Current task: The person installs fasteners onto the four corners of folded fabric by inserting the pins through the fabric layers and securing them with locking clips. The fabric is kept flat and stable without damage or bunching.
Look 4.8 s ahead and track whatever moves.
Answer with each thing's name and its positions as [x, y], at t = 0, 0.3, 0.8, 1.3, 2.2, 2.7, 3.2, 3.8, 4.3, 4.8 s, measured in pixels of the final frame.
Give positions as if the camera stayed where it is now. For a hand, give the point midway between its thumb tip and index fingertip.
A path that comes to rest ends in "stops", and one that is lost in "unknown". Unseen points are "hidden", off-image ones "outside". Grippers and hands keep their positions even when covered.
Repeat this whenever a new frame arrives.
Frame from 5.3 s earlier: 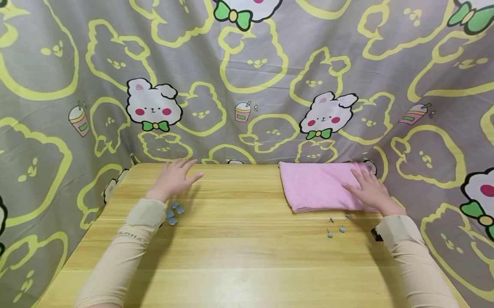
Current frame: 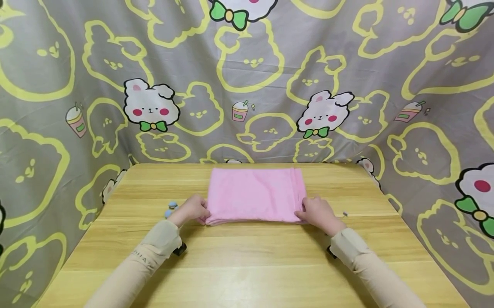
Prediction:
blue-headed fastener pin: [328, 232] [328, 232] [328, 232] [328, 232] [327, 232] [326, 232] [326, 225] [305, 210] [292, 206] [290, 204]
left hand: [206, 216] [204, 222] [208, 211] [236, 200] [290, 229] [289, 224] [287, 219] [282, 199] stops
right hand: [302, 213] [302, 218] [308, 213] [326, 211] [329, 238] [329, 237] [327, 229] [306, 213] [292, 208] [290, 206]

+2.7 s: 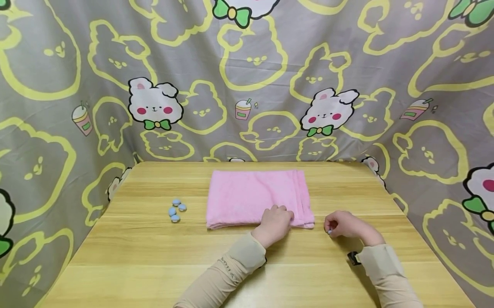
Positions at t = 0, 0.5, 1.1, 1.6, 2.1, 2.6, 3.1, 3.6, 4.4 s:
blue-headed fastener pin: [330, 231] [329, 224] [308, 209] [295, 205] [293, 203] [294, 202] hidden hidden hidden
left hand: [292, 223] [290, 218] [284, 197] [282, 194] [285, 195] [288, 198] [287, 202] [288, 203] [277, 197]
right hand: [332, 237] [330, 228] [309, 212] [295, 207] [293, 204] [294, 204] [294, 204] [296, 197] [293, 204]

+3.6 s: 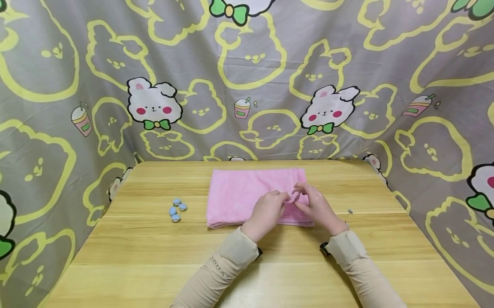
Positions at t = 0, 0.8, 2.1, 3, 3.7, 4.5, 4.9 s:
left hand: [288, 202] [277, 196] [177, 200] [177, 203] [188, 190] [238, 184] [260, 185]

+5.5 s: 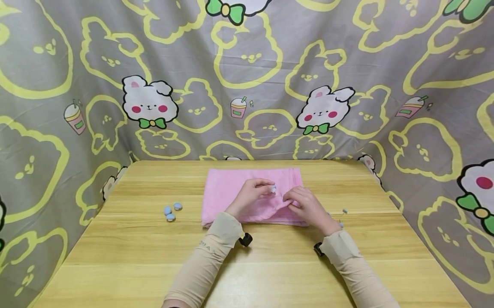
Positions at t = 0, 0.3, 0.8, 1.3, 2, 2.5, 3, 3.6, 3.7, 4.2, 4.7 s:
blue-headed fastener pin: hidden hidden hidden hidden hidden hidden hidden [283, 196] [280, 194] [260, 183] [255, 186]
round blue locking clip: [273, 188] [277, 189] [279, 190] [279, 192] [280, 193] [281, 194] [283, 192] hidden hidden hidden hidden
left hand: [273, 187] [277, 187] [279, 189] [280, 190] [281, 191] [282, 193] [287, 197] [280, 191] [276, 189] [255, 184] [246, 186]
right hand: [286, 204] [285, 204] [285, 205] [285, 205] [286, 204] [287, 203] [288, 201] [292, 198] [294, 196] [312, 186] [324, 182]

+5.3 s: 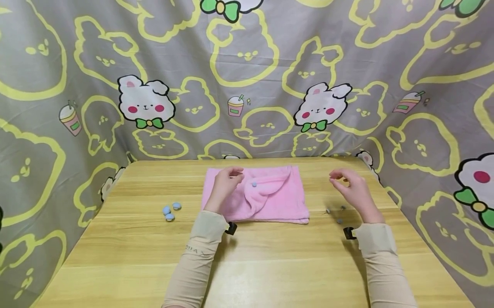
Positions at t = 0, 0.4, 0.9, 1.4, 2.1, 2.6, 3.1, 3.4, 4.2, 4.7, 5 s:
blue-headed fastener pin: [327, 211] [327, 211] [327, 211] [326, 213] [322, 215] [321, 212] [311, 209] [301, 205] [294, 200] stops
left hand: [243, 173] [267, 183] [293, 213] [294, 217] [294, 214] [293, 202] [286, 192] stops
right hand: [333, 179] [332, 196] [330, 210] [328, 216] [325, 217] [323, 214] [314, 209] [304, 207] [295, 201] stops

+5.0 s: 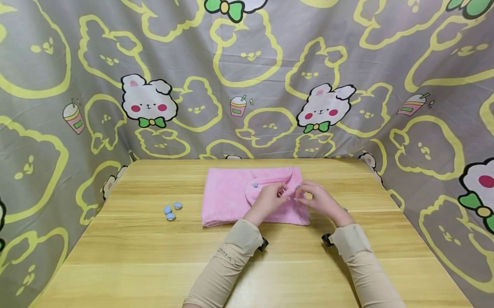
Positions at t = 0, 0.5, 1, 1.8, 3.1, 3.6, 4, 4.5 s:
round blue locking clip: [178, 205] [178, 205] [178, 205] [178, 205] hidden [179, 203] [186, 191] [209, 183]
left hand: [290, 196] [292, 199] [294, 201] [262, 194] [179, 207] [178, 206] [187, 192] [211, 184]

